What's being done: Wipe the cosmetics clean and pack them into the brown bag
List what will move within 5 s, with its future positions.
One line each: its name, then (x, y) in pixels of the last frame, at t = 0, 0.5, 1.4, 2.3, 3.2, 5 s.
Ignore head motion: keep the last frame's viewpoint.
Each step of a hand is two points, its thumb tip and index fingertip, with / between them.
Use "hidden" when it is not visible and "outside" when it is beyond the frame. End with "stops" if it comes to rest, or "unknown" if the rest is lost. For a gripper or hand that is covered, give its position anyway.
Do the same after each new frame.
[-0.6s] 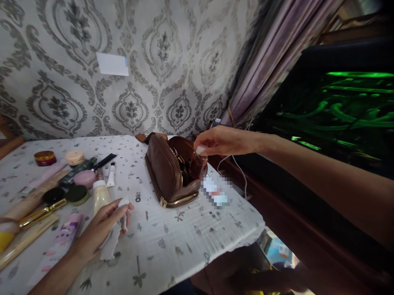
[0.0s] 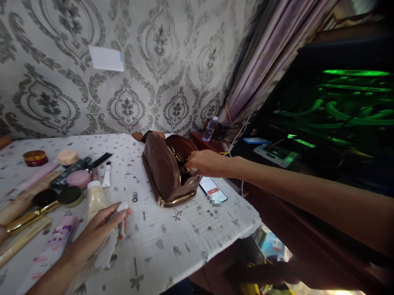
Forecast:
right hand: (196, 172)/(189, 172) (193, 167)/(191, 172) (189, 186)/(182, 188) (189, 174)/(196, 164) (187, 174)/(193, 165) (141, 174)/(144, 177)

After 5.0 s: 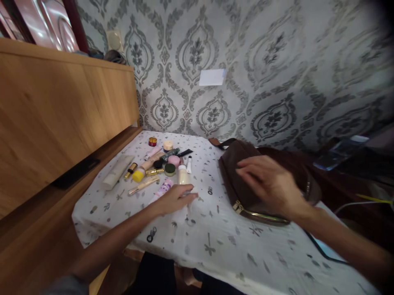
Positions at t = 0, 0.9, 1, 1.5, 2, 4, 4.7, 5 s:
white wipe: hidden hidden hidden (171, 186) (182, 172) (218, 199) (265, 175) (257, 184)
brown leather cosmetic bag: (265, 180) (265, 180) (265, 180) (265, 180) (265, 180) (254, 188) (280, 193) (280, 192)
cream tube with white cap: (183, 175) (181, 179) (180, 181) (180, 184) (175, 187) (177, 183) stops
right hand: (238, 171)/(236, 176) (177, 191)/(179, 176) (177, 191)/(179, 176) (175, 192)/(179, 177) (179, 192)/(176, 182) unknown

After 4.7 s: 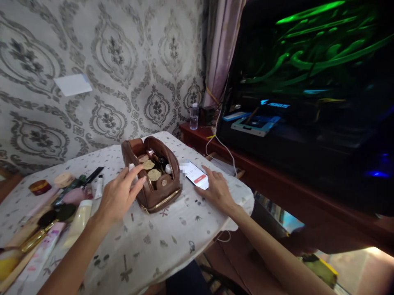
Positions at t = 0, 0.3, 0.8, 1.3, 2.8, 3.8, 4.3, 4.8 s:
white wipe: (132, 169) (129, 180) (129, 191) (130, 190) hidden (97, 198) (78, 221) (98, 210)
blue jar with peach lid: (64, 180) (64, 180) (64, 180) (64, 180) hidden hidden (106, 197) (112, 187)
left hand: (143, 178)/(144, 168) (139, 180)/(139, 171) (135, 184)/(136, 173) (136, 186)/(137, 171) (67, 176)/(67, 170) (98, 198)/(101, 188) (66, 196)/(93, 195) (91, 201)/(103, 192)
right hand: (197, 185)/(201, 166) (197, 179)/(201, 162) (195, 180)/(201, 163) (195, 176)/(194, 168) (82, 220)/(83, 222) (97, 190)/(96, 192) (95, 190)/(89, 194) (106, 185)/(106, 181)

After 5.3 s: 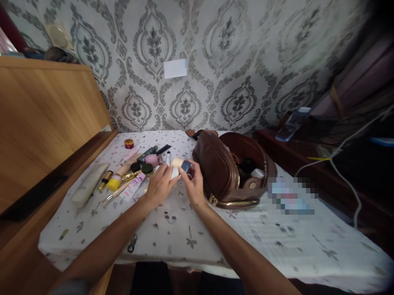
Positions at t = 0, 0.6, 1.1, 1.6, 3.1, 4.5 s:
white wipe: (174, 173) (155, 178) (168, 181) hidden (169, 182) (212, 152)
blue jar with peach lid: (181, 166) (167, 177) (177, 169) (178, 174) (178, 173) (217, 140)
left hand: (177, 173)/(174, 174) (166, 163)/(167, 166) (169, 160)/(173, 173) unknown
right hand: (181, 168)/(186, 161) (173, 176)/(170, 166) (173, 175)/(179, 164) (169, 181)/(175, 163) (173, 179)/(178, 162) (216, 151)/(219, 141)

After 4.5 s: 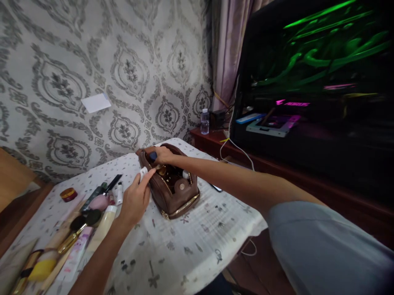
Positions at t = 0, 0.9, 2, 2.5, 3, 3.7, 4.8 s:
white wipe: (143, 173) (142, 174) (144, 178) (121, 214) (108, 217) hidden (99, 217)
pink round jar: (99, 203) (99, 203) (99, 203) (99, 203) (99, 203) hidden (124, 203)
left hand: (145, 184)/(154, 169) (145, 186)/(152, 169) (143, 189)/(149, 170) (118, 217)/(127, 206) (105, 224)/(115, 212) (104, 202)/(105, 196) (97, 210)/(96, 198)
right hand: (154, 167)/(156, 156) (156, 163)/(157, 156) (151, 145)/(152, 152) unknown

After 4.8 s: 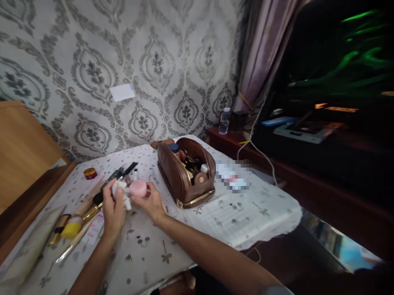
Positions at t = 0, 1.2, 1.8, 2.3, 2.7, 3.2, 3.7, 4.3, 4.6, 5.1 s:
white wipe: (122, 194) (128, 208) (119, 210) (123, 211) (127, 212) (131, 210) (135, 208) (139, 211) (138, 211) (133, 208)
pink round jar: (139, 188) (136, 194) (129, 202) (135, 194) (132, 198) (143, 176) (179, 150) (177, 153) (178, 154) (180, 155)
left hand: (121, 188)/(119, 178) (122, 188)/(130, 189) (112, 187)/(121, 196) unknown
right hand: (130, 199)/(138, 187) (126, 204)/(135, 198) (123, 214)/(125, 193) (136, 204)/(135, 192) (134, 207)/(132, 193) (150, 181)/(148, 166) (179, 150)/(181, 148) (176, 153)/(179, 151) (175, 151)/(180, 148) (141, 203)/(150, 209)

